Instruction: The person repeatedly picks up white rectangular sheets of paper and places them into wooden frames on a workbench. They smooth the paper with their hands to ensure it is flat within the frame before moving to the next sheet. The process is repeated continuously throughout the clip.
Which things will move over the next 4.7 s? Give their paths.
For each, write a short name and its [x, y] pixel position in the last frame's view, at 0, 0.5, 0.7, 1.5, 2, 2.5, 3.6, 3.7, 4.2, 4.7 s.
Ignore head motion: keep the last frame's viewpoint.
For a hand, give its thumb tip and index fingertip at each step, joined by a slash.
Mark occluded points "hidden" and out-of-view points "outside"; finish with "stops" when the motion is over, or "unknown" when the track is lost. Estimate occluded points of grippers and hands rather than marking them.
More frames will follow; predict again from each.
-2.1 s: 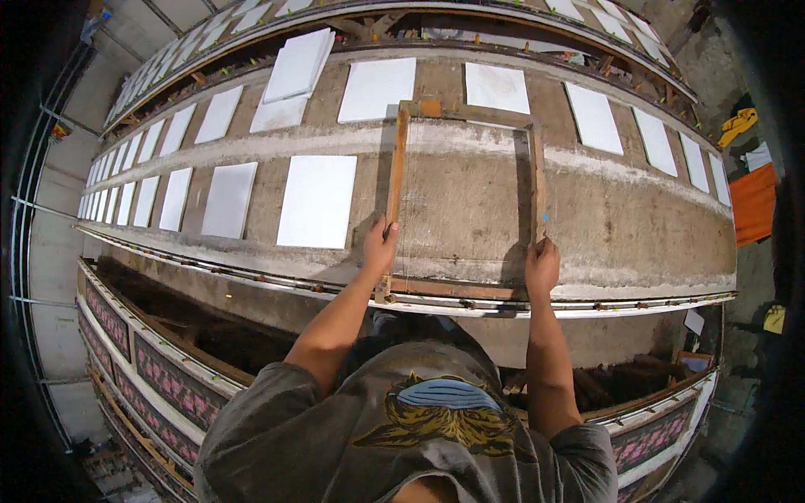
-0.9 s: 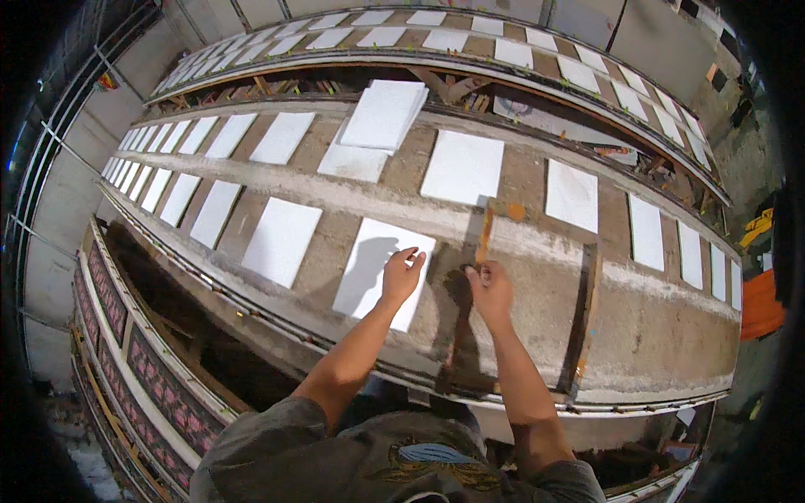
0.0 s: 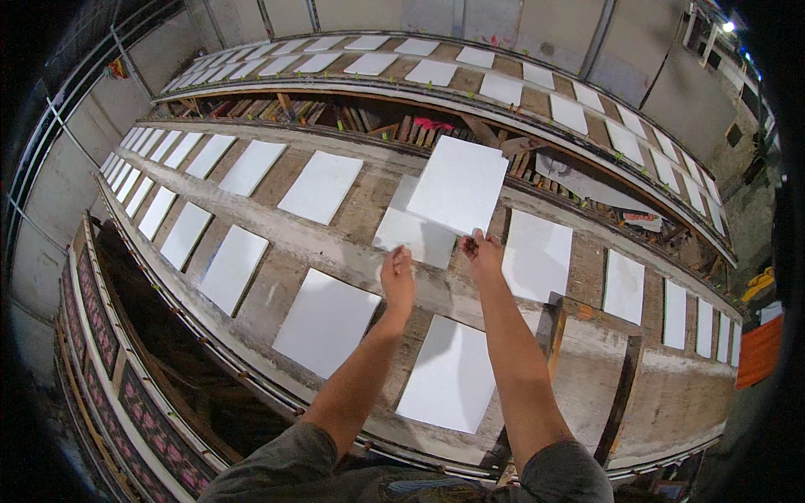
white paper sheet: [457, 185] [573, 315] [598, 366] [568, 398] [566, 402] [565, 403] [572, 404] stops
left hand: [407, 253]/[406, 247] [528, 325]/[517, 301] [560, 373]/[551, 349] [533, 398]/[526, 393] [529, 400]/[521, 397] [526, 400]/[519, 398] [560, 401]/[563, 380] [558, 402]/[562, 381] [558, 404]/[562, 383] [543, 424]/[543, 399]
right hand: [478, 231]/[476, 235] [588, 334]/[595, 320] [607, 371]/[611, 363] [578, 402]/[585, 396] [577, 404]/[582, 398] [578, 406]/[581, 401] [574, 381]/[590, 363] [570, 397]/[586, 378] [564, 406]/[581, 386] [576, 434]/[592, 418]

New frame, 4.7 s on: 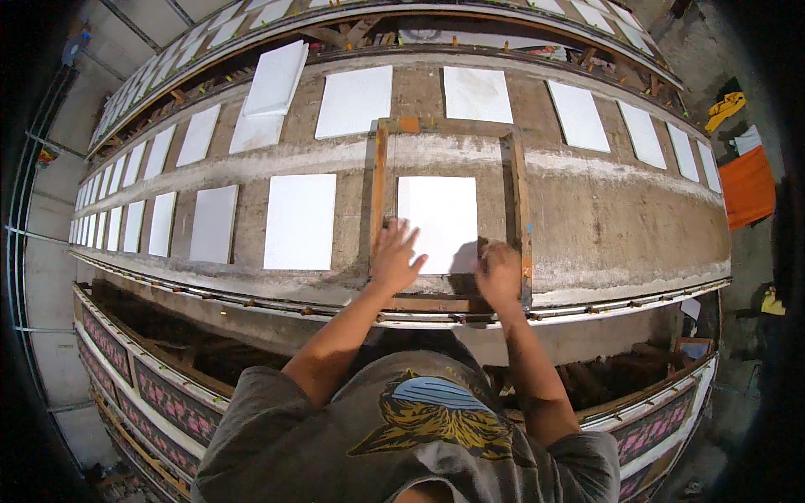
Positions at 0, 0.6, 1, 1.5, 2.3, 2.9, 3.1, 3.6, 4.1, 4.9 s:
wooden frame: [449, 211] [455, 212] [477, 180] [546, 184] [566, 212] stops
left hand: [424, 255]/[412, 228] [391, 238]/[377, 227] [395, 216]/[388, 201] [473, 216]/[464, 201] [509, 243]/[498, 228] [507, 244]/[497, 228] [508, 243]/[497, 228] [509, 245]/[496, 234] [455, 217]/[439, 205] [286, 151]/[278, 152]
right hand: [479, 264]/[491, 241] [529, 259]/[538, 261] [554, 242]/[563, 246] [602, 244]/[608, 246] [616, 259]/[620, 263] [615, 260]/[619, 263] [615, 260]/[618, 263] [616, 262]/[622, 264] [518, 219]/[529, 199] [299, 98]/[325, 93]

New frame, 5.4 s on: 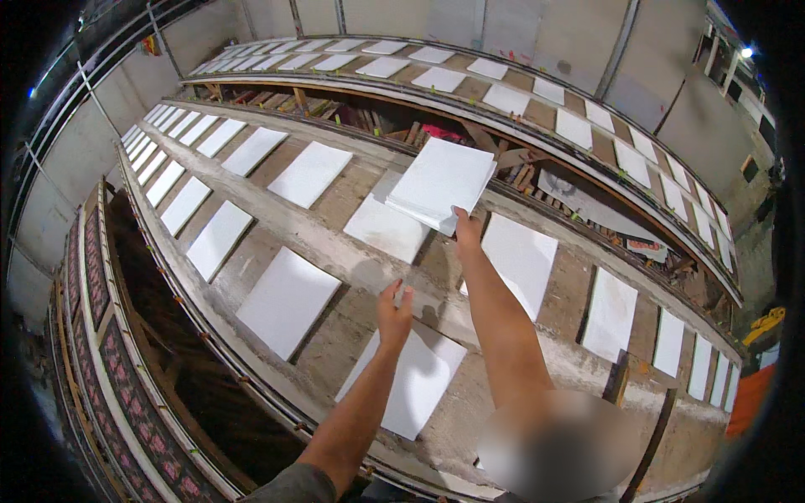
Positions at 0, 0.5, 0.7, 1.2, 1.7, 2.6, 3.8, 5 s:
stack of white sheets: [441, 185] [585, 307] [644, 363] [692, 405] [713, 394] [721, 343] stops
white paper sheet: hidden hidden hidden hidden hidden hidden [714, 363] [609, 432]
left hand: [409, 288]/[402, 281] [538, 332]/[526, 320] [595, 391]/[586, 368] [654, 417]/[642, 398] [685, 413]/[679, 393] [681, 406]/[682, 383] [703, 358]/[699, 345] [589, 440]/[587, 429]
right hand: [453, 207]/[457, 211] [599, 341]/[591, 328] [641, 396]/[639, 373] [680, 436]/[679, 423] [701, 420]/[700, 411] [713, 360]/[715, 361] [711, 392]/[710, 388] [620, 445]/[621, 442]

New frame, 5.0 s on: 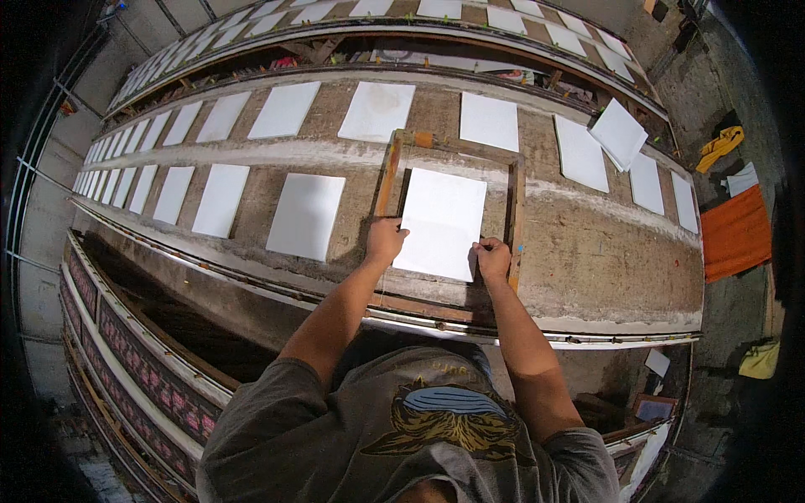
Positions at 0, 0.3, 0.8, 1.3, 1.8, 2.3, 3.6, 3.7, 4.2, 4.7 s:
wooden frame: [448, 226] [448, 226] [448, 226] [448, 226] [448, 226] [448, 226] [448, 226] [445, 227] [447, 218] [538, 194]
left hand: [408, 231]/[402, 220] [406, 235]/[398, 230] [403, 237]/[394, 237] [403, 239]/[394, 238] [408, 238]/[404, 223] [435, 242]/[424, 216] [384, 232]/[368, 218] [384, 239]/[370, 228] [377, 226]/[367, 219] [458, 200]/[449, 189]
right hand: [476, 244]/[481, 243] [473, 246]/[479, 244] [469, 248]/[476, 247] [469, 250]/[476, 248] [471, 251]/[480, 245] [445, 222]/[465, 203] [499, 261]/[527, 252] [497, 264]/[523, 255] [508, 264]/[522, 260] [594, 246]/[604, 244]

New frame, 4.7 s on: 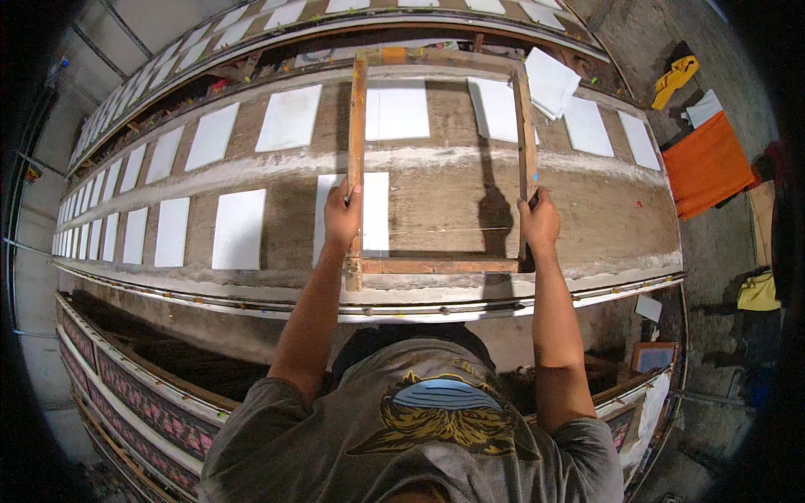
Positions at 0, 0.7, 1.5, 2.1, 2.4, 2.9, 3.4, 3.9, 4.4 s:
wooden frame: [441, 161] [482, 200] [487, 207] stops
white paper sheet: hidden hidden hidden hidden hidden [539, 79] [536, 86] [494, 168] [476, 214]
left hand: [358, 186]/[352, 177] [418, 228]/[407, 222] [422, 232]/[409, 225] [426, 235]/[411, 229] [476, 200]/[462, 182] [525, 171]/[517, 154] [513, 160]/[503, 149] [463, 175]/[452, 162] [455, 229]/[443, 218]
right hand: [522, 202]/[534, 197] [546, 231]/[555, 225] [544, 238]/[554, 235] [544, 237]/[557, 235] [550, 186]/[558, 183] [531, 102]/[550, 112] [545, 102]/[549, 109] [524, 193]/[525, 191] [507, 224]/[511, 221]

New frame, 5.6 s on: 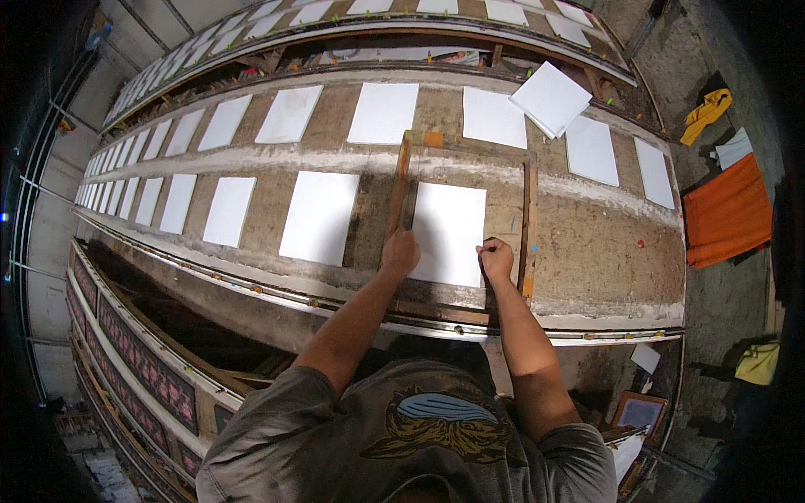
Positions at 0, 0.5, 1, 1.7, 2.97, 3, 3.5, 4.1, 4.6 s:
wooden frame: [463, 226] [463, 226] [463, 226] [463, 226] [466, 217] [469, 212] [549, 209] [569, 235] [571, 240]
left hand: [416, 244]/[409, 244] [415, 251]/[411, 243] [452, 240]/[439, 214] [442, 249]/[438, 225] [396, 240]/[381, 230] [397, 237]/[382, 227] [486, 223]/[475, 215] [517, 258]/[505, 247] [517, 262]/[506, 251]
right hand: [478, 248]/[484, 248] [478, 250]/[485, 249] [479, 254]/[485, 242] [452, 245]/[468, 223] [531, 270]/[543, 261] [535, 268]/[547, 258] [597, 263]/[605, 254] [608, 280]/[616, 277] [610, 283]/[617, 276]

